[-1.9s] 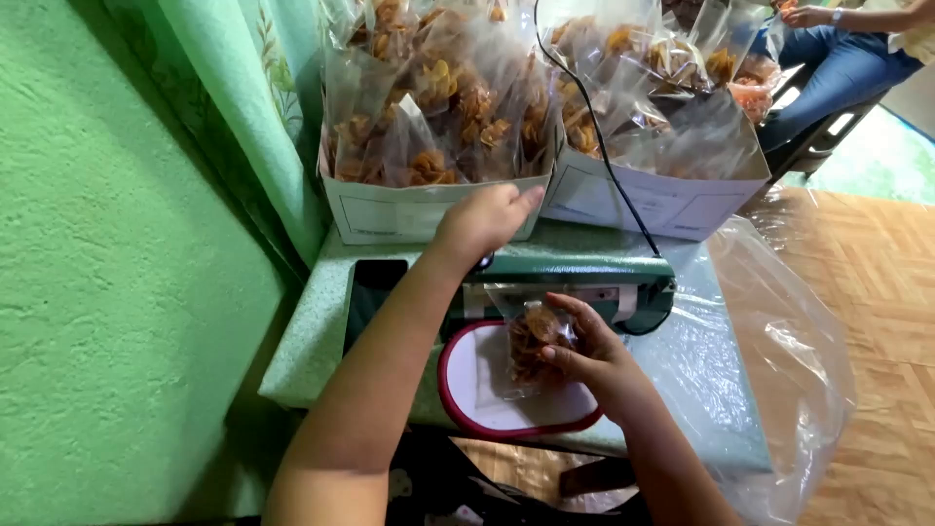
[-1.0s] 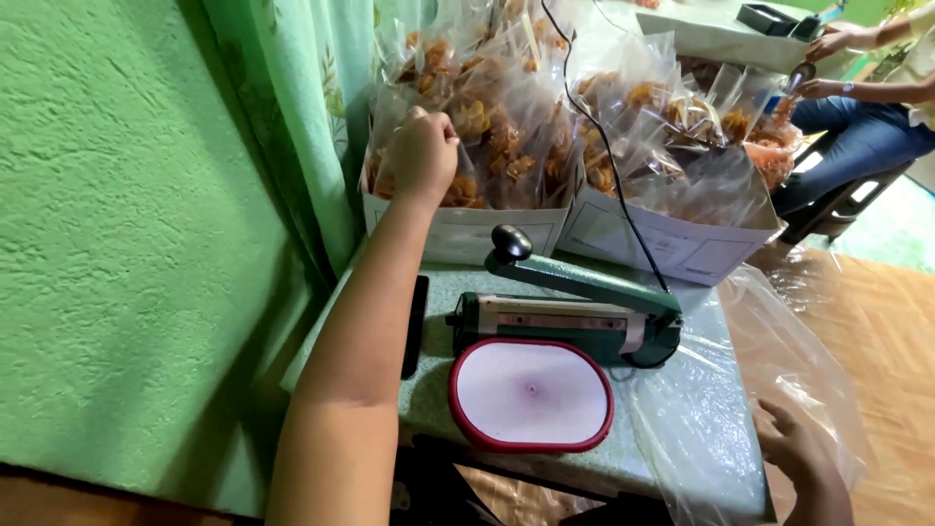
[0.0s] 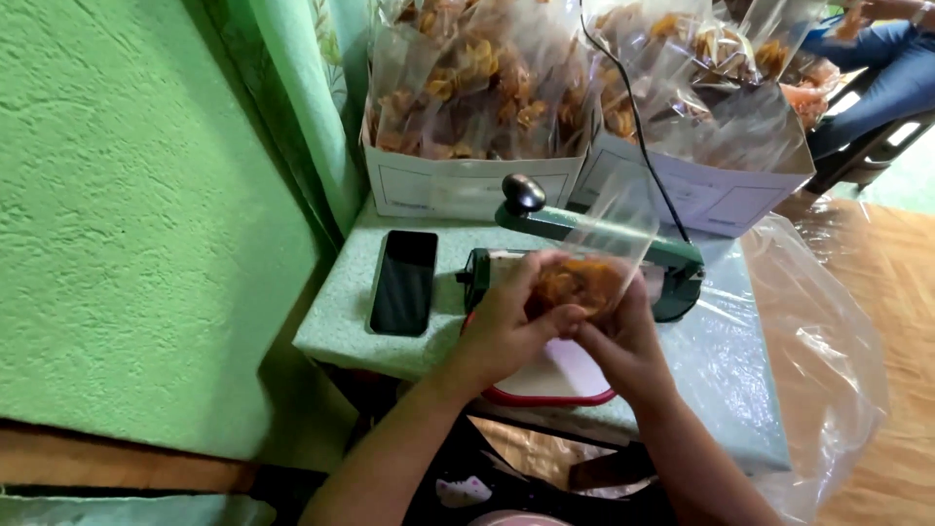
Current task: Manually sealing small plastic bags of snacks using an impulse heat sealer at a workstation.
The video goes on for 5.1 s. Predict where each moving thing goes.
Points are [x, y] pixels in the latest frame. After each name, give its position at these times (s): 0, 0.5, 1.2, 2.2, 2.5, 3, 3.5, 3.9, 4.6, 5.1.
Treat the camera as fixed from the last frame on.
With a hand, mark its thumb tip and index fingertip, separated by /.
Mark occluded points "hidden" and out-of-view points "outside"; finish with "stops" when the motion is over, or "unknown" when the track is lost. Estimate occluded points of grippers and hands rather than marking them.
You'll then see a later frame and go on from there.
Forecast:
green heat sealer lever arm with black knob: [592, 234] [592, 234] [592, 234] [592, 234] [592, 234] [570, 249] [572, 253] [574, 253] [578, 247] [582, 244]
small clear bag of chips: [581, 281] [604, 286] [582, 293] [501, 296] [524, 325] [556, 334] [551, 323] [551, 323] [550, 316] [547, 305]
left hand: [591, 320]/[574, 254] [582, 328]/[582, 266] [586, 286]/[577, 255] [420, 258]/[419, 260] [461, 258]/[460, 254] [513, 240]/[514, 243] [511, 236]/[514, 234] [548, 185]/[534, 214] [549, 157]/[531, 178] [547, 153]/[532, 173]
right hand: [575, 321]/[598, 261] [626, 304]/[599, 255] [608, 295]/[608, 263] [485, 208]/[480, 209] [523, 219]/[517, 224] [580, 235]/[568, 246] [568, 236]/[561, 239] [561, 226]/[566, 231] [578, 309]/[573, 279] [565, 301]/[561, 270]

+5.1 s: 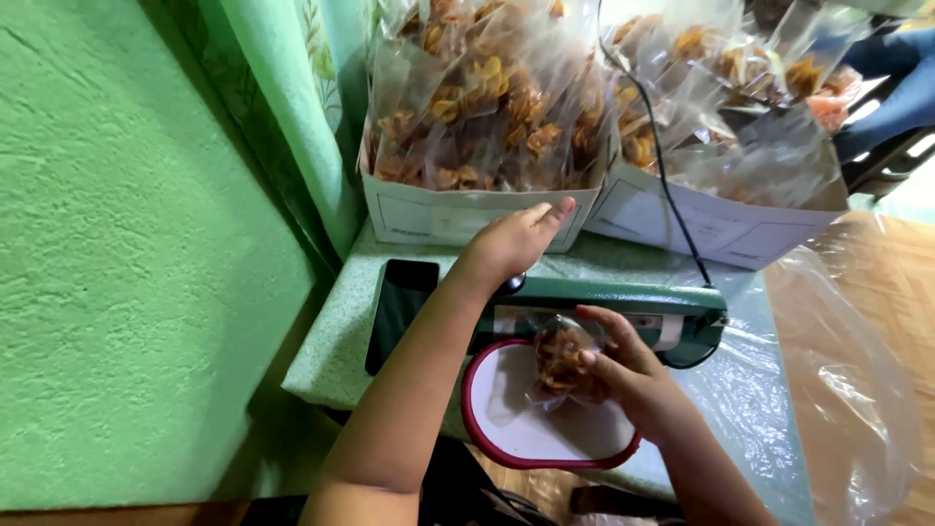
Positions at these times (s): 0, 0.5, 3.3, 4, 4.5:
green heat sealer lever arm with black knob: [606, 295] [631, 290] [602, 278] stops
small clear bag of chips: [564, 358] [597, 387] hidden hidden hidden
small clear bag of chips: [748, 70] [748, 70] [757, 55] [688, 385] [622, 399]
left hand: [571, 195]/[549, 206] [629, 156]/[595, 173] [549, 371]/[549, 378] [656, 420]/[624, 308] [584, 351]/[589, 301]
right hand: [584, 355]/[578, 313] [615, 414]/[623, 346] [779, 48]/[780, 41] [713, 271]/[785, 241] [656, 367]/[650, 302]

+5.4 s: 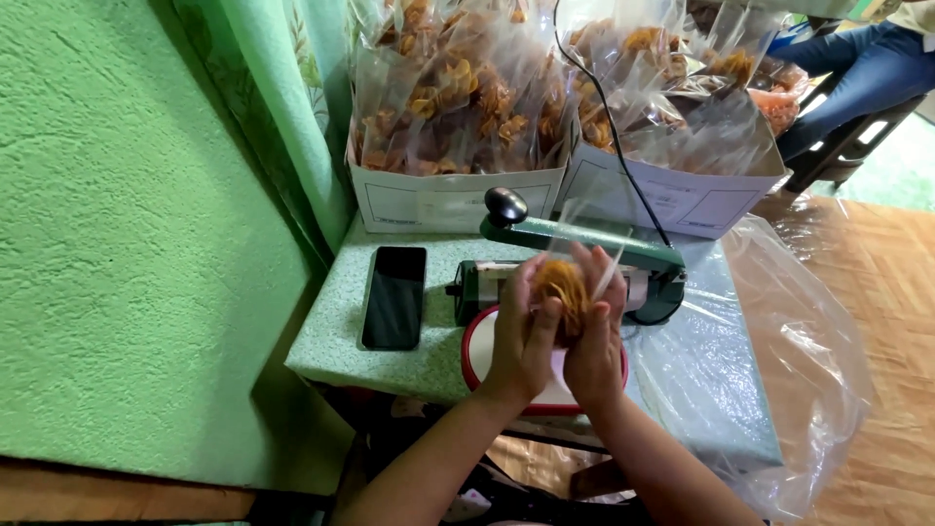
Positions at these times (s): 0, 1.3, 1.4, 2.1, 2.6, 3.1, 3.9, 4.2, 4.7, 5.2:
green heat sealer lever arm with black knob: [581, 241] [581, 241] [581, 241] [581, 241] [555, 256] [549, 256] [552, 257] [550, 257] [557, 257] [575, 237]
small clear bag of chips: [562, 292] [534, 341] [526, 334] [552, 342] [564, 343] [557, 333] [560, 334] [561, 336] [556, 332] [549, 319]
left hand: [546, 302]/[542, 252] [454, 281]/[456, 284] [430, 278]/[432, 279] [492, 259]/[492, 257] [503, 247]/[509, 248] [508, 244]/[505, 245] [536, 181]/[515, 219] [536, 180]/[516, 220] [541, 184]/[516, 222] [581, 145]/[549, 171]
right hand: [599, 311]/[593, 251] [546, 263]/[541, 270] [499, 237]/[498, 243] [551, 240]/[543, 250] [570, 242]/[563, 255] [560, 242]/[559, 251] [558, 237]/[568, 252] [556, 237]/[565, 252] [559, 232]/[563, 235] [625, 230]/[627, 236]

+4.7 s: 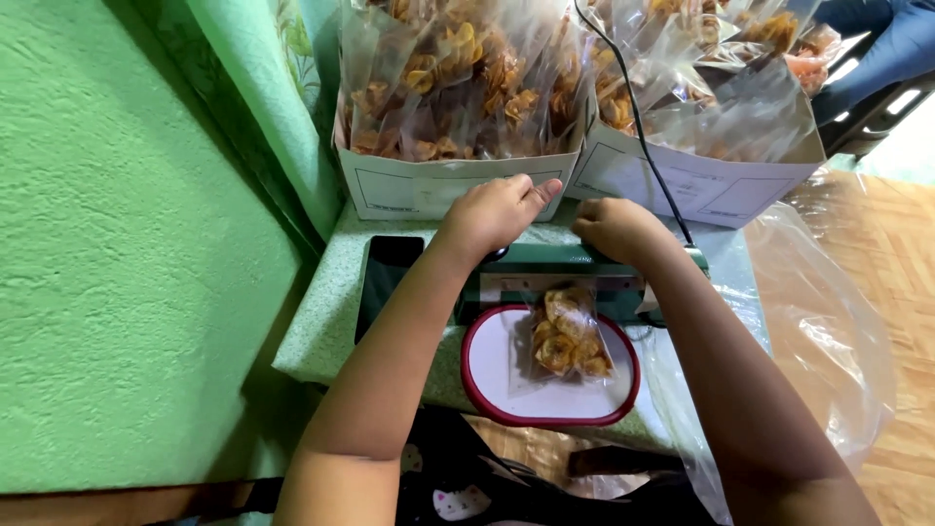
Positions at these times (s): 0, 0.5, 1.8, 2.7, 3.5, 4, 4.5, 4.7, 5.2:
green heat sealer lever arm with black knob: [573, 257] [598, 247] stops
small clear bag of chips: [567, 333] [562, 328] [920, 330] hidden hidden hidden hidden hidden hidden
small clear bag of chips: hidden hidden hidden hidden [675, 108] [756, 88] [606, 332] [592, 332] [606, 320]
left hand: [559, 178]/[528, 217] [611, 138]/[570, 164] [586, 373]/[576, 321] [564, 365]/[562, 345] [564, 361]/[562, 342] [563, 360]/[557, 335] [616, 357]/[591, 285] [587, 325]/[570, 268] [589, 374]/[589, 292]
right hand: [574, 225]/[577, 227] [653, 233]/[654, 239] [922, 353]/outside [720, 95]/[707, 91] [689, 83]/[686, 79] [840, 0]/[877, 21] [702, 296]/[676, 274] [647, 344]/[633, 291] [614, 351]/[608, 293]

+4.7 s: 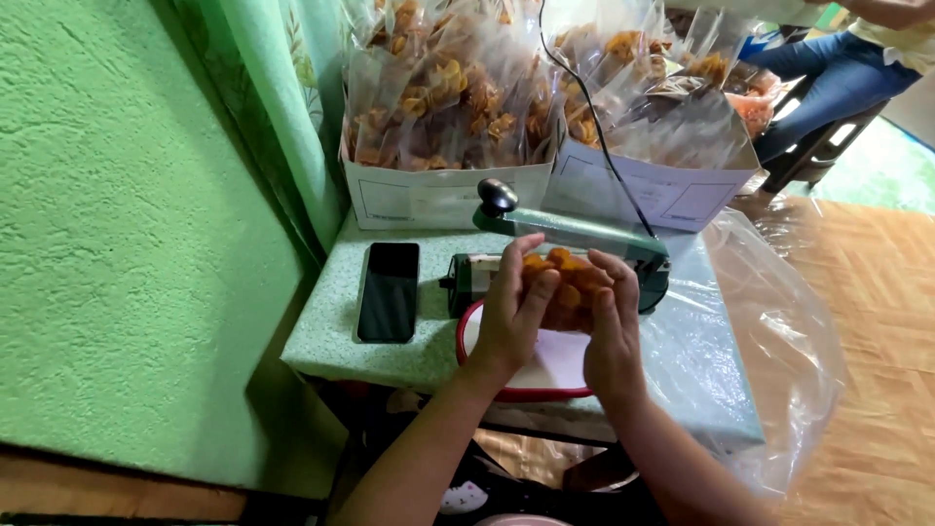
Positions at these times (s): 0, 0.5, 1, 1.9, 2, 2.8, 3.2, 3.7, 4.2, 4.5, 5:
small clear bag of chips: [564, 286] [574, 273] [554, 295] [560, 320] [558, 319] [553, 312] [556, 316] [573, 321] [506, 324] [484, 317] [534, 326]
left hand: [558, 273]/[544, 237] [561, 307]/[560, 255] [568, 314]/[568, 256] [588, 352]/[554, 268] [581, 353]/[554, 274] [531, 290]/[542, 249] [565, 272]/[560, 258] [583, 288]/[582, 283] [419, 272]/[418, 273] [401, 264]/[400, 265] [499, 252]/[496, 251]
right hand: [608, 291]/[596, 254] [582, 298]/[576, 257] [583, 307]/[585, 259] [589, 280]/[575, 265] [589, 258]/[574, 250] [586, 282]/[569, 254] [568, 280]/[573, 257] [600, 287]/[594, 284] [485, 234]/[484, 230] [456, 216]/[454, 217] [566, 239]/[553, 241]

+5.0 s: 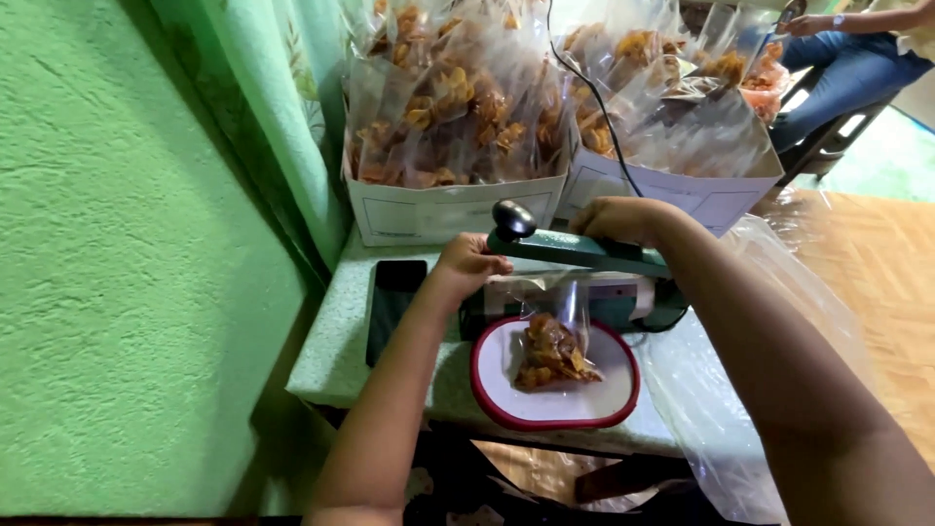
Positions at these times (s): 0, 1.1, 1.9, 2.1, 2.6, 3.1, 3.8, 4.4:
green heat sealer lever arm with black knob: [581, 253] [568, 260] [573, 262] [569, 261] [567, 262] [569, 267] [582, 253] [582, 253]
small clear bag of chips: [552, 348] [554, 343] [552, 346] [551, 348] [552, 347] [550, 344] [549, 341] [820, 309]
left hand: [513, 268]/[510, 268] [505, 252]/[509, 252] [546, 194]/[527, 226] [546, 190]/[529, 225] [546, 185]/[530, 219] [542, 181]/[521, 219] [554, 345]/[530, 312] [570, 369]/[558, 338]
right hand: [585, 255]/[571, 258] [566, 247]/[555, 247] [559, 242]/[558, 246] [554, 239]/[558, 250] [554, 239]/[563, 255] [556, 228]/[557, 243] [568, 339]/[566, 313] [828, 328]/[862, 286]

